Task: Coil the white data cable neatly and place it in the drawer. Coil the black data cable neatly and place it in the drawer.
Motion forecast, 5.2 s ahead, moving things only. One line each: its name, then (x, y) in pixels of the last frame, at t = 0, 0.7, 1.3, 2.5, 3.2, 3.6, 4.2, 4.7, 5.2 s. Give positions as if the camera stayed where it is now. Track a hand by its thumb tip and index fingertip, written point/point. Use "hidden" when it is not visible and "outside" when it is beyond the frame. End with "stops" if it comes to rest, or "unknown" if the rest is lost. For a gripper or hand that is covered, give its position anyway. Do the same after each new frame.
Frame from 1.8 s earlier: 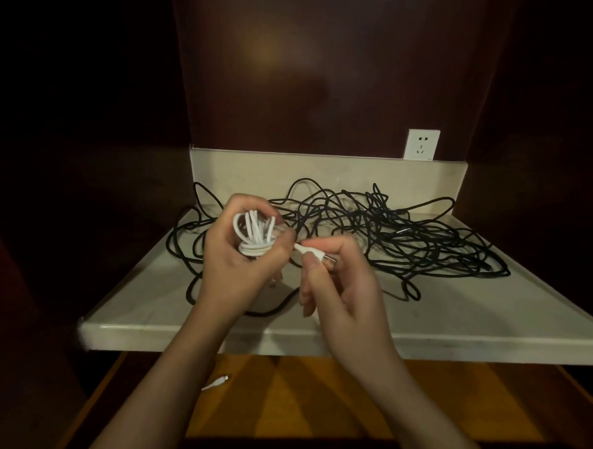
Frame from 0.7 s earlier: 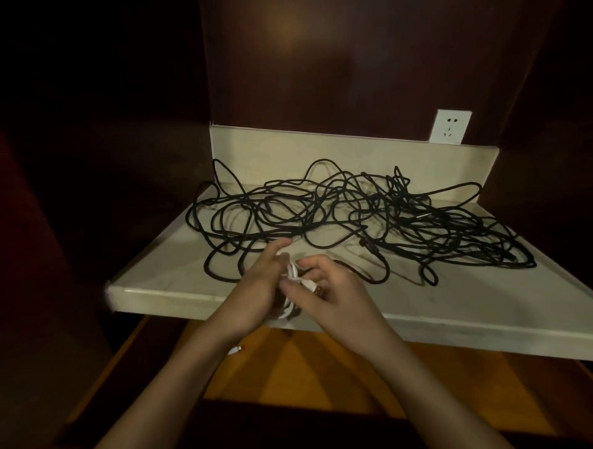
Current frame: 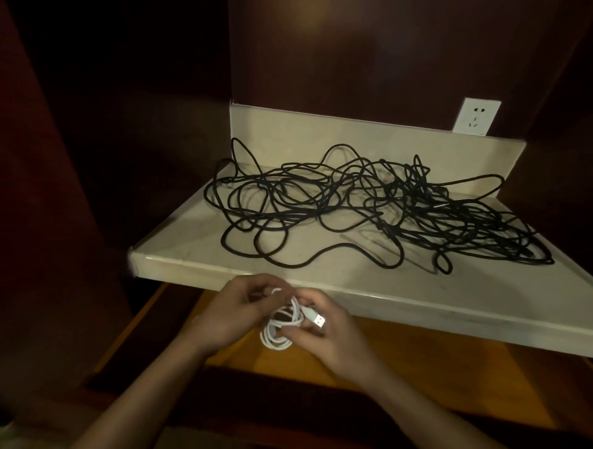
long black data cable: (296, 199) (296, 199) (296, 199) (360, 202) (316, 154) (310, 161) (311, 188) (322, 197) (309, 179)
left hand: (293, 290)/(297, 291) (295, 321)/(285, 338) (363, 313)/(360, 322) (361, 219)/(369, 230) (295, 116)/(336, 91) (273, 64)/(301, 68) (320, 76)/(321, 72) (350, 203)/(331, 205) (314, 190)/(337, 174)
right hand: (283, 329)/(286, 293) (287, 330)/(287, 318) (317, 330)/(318, 333) (373, 205)/(366, 190) (332, 158)/(319, 167) (320, 175)/(310, 186) (314, 190)/(315, 202) (319, 173)/(334, 167) (332, 164)/(342, 178)

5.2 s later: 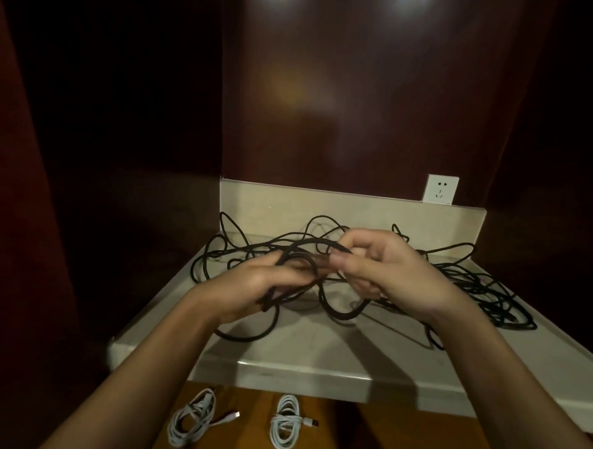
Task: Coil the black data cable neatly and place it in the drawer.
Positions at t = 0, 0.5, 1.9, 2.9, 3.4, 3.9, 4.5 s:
long black data cable: (301, 259) (304, 245) (313, 263) (287, 232) (268, 213) (265, 197) (300, 238)
left hand: (311, 279)/(331, 261) (298, 222)/(320, 200) (344, 275)/(344, 276) (292, 195)/(312, 181) (249, 168)/(261, 162) (216, 143)/(233, 144) (328, 228)/(318, 237)
right hand: (328, 258)/(336, 269) (324, 243)/(319, 263) (308, 242)/(329, 239) (315, 248)/(315, 237) (315, 236)/(316, 238) (299, 278)/(293, 286) (313, 238)/(316, 234)

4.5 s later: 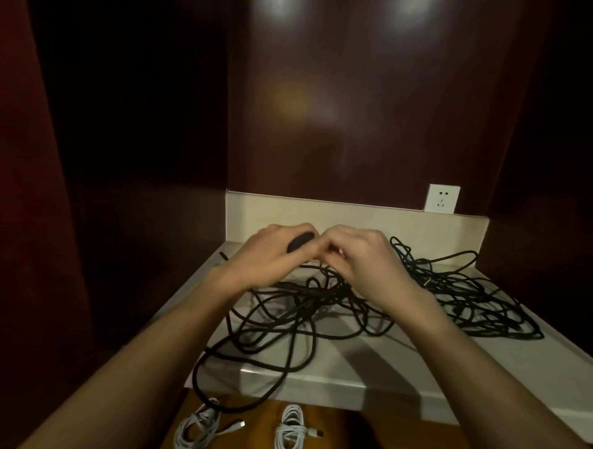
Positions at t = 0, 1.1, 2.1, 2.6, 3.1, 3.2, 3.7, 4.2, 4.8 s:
long black data cable: (302, 248) (286, 235) (271, 206) (281, 191) (284, 223) (284, 229) (279, 230) (272, 195) (271, 204)
left hand: (328, 239)/(319, 248) (286, 214)/(305, 203) (269, 189)/(268, 178) (287, 191)/(285, 172) (306, 225)/(307, 231) (306, 238)/(308, 236) (292, 230)/(309, 230) (274, 174)/(283, 167) (277, 194)/(282, 185)
right hand: (314, 249)/(317, 244) (314, 239)/(318, 257) (282, 258)/(289, 268) (301, 242)/(310, 254) (296, 217)/(301, 219) (291, 222)/(296, 223) (301, 220)/(309, 222) (299, 244)/(307, 247) (301, 226)/(297, 235)

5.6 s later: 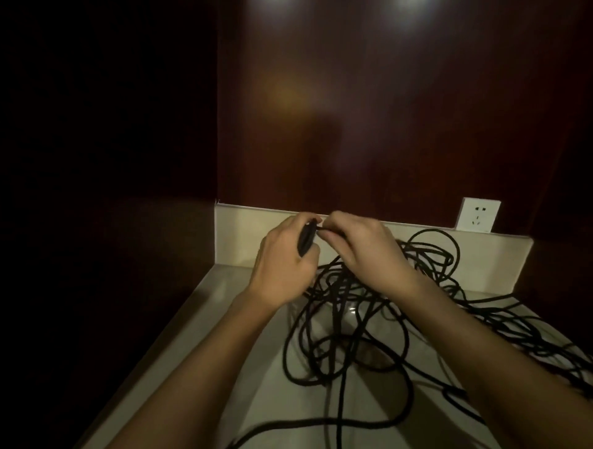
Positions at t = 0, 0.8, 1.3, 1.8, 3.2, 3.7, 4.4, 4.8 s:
long black data cable: (308, 241) (247, 197) (273, 253) (269, 268) (279, 231) (292, 285) (279, 275) (287, 246)
left hand: (312, 245)/(323, 223) (261, 191)/(250, 191) (280, 229)/(286, 238) (269, 228)/(285, 240) (293, 221)/(295, 208) (333, 307)/(322, 309) (286, 285)/(303, 287) (301, 242)/(321, 221)
right hand: (320, 229)/(323, 232) (364, 298)/(365, 285) (289, 269)/(283, 266) (288, 258)/(278, 257) (297, 300)/(301, 297) (303, 291)/(314, 271) (334, 254)/(319, 252) (319, 260)/(313, 279)

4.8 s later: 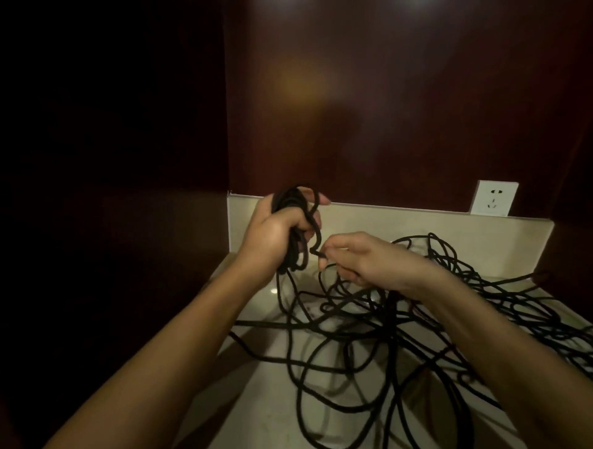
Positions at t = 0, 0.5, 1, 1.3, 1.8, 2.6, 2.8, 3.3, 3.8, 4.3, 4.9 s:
long black data cable: (294, 230) (336, 198) (314, 196) (309, 198) (294, 181) (253, 195) (277, 210) (245, 200) (269, 238) (265, 280) (278, 272)
left hand: (306, 224)/(325, 204) (335, 181)/(340, 163) (303, 177)/(312, 162) (304, 180)/(311, 162) (289, 166)/(280, 148) (243, 177)/(234, 161) (266, 190)/(259, 174) (238, 185)/(233, 170) (295, 228)/(293, 242) (284, 294)/(308, 283) (284, 251)/(320, 240)
right hand: (325, 243)/(320, 261) (340, 227)/(349, 226) (348, 208)/(363, 236) (339, 201)/(341, 236) (323, 206)/(323, 210) (370, 245)/(351, 224) (348, 203)/(342, 189) (256, 293)/(269, 300) (280, 279)/(290, 275) (301, 259)/(310, 250) (310, 230)/(314, 241)

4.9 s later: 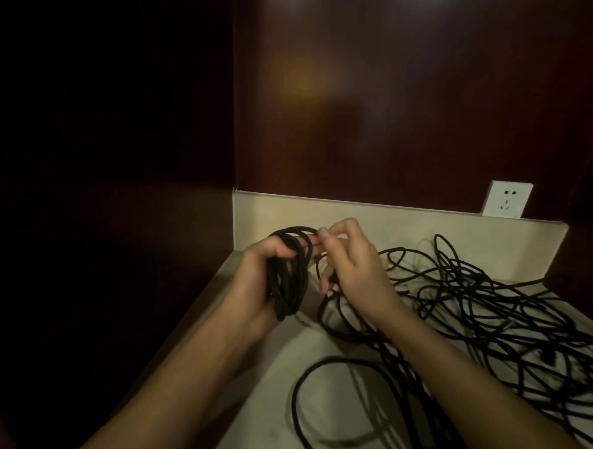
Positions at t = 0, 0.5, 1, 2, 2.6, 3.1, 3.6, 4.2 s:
long black data cable: (289, 273) (263, 234) (296, 216) (282, 217) (299, 209) (286, 195) (311, 250) (321, 301)
left hand: (297, 252)/(334, 241) (265, 212)/(280, 185) (296, 200)/(294, 171) (282, 194)/(285, 169) (298, 185)/(304, 162) (299, 192)/(300, 164) (331, 249)/(321, 246) (344, 304)/(367, 294)
right hand: (323, 230)/(327, 242) (318, 275)/(311, 277) (313, 277)/(318, 265) (349, 264)/(332, 258) (296, 311)/(300, 316) (324, 310)/(327, 325) (361, 325)/(358, 331) (336, 227)/(342, 231)

